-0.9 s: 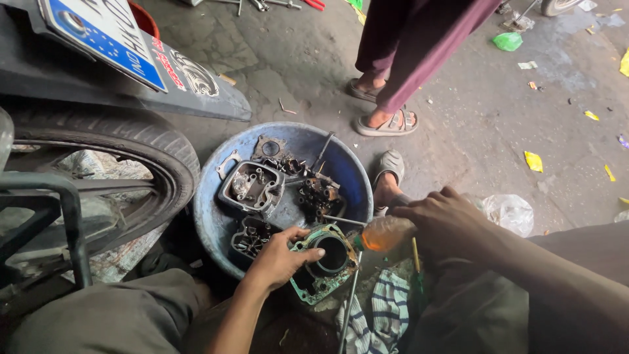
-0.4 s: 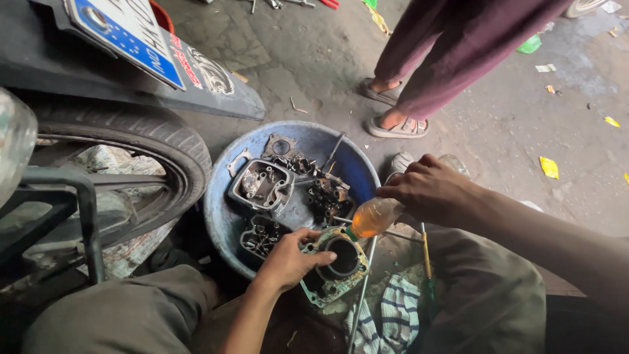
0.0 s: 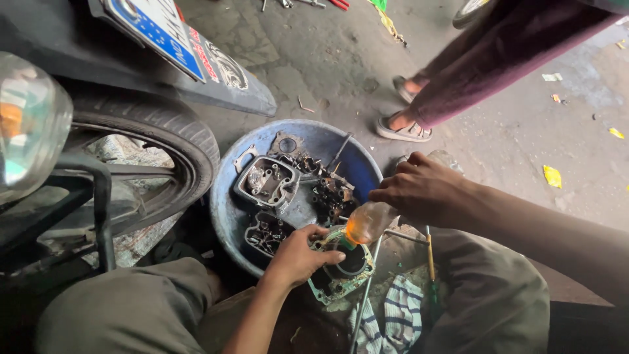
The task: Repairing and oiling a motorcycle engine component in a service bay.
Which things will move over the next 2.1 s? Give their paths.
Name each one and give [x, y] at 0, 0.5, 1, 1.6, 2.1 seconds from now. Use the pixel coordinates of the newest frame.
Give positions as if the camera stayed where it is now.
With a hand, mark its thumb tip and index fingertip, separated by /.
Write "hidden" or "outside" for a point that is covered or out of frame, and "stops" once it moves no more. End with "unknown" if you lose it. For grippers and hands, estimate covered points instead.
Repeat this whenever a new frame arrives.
clear plastic bottle of orange liquid: [378, 216] [381, 235] [382, 247] [393, 273] [413, 262]
left hand: [342, 261]/[326, 235] [324, 229]/[328, 240] [324, 221]/[324, 229] [325, 222]/[323, 228] [331, 224]/[323, 231]
right hand: [392, 212]/[367, 197] [402, 232]/[371, 213] [412, 249]/[379, 224] [429, 276]/[395, 251] [444, 273]/[416, 241]

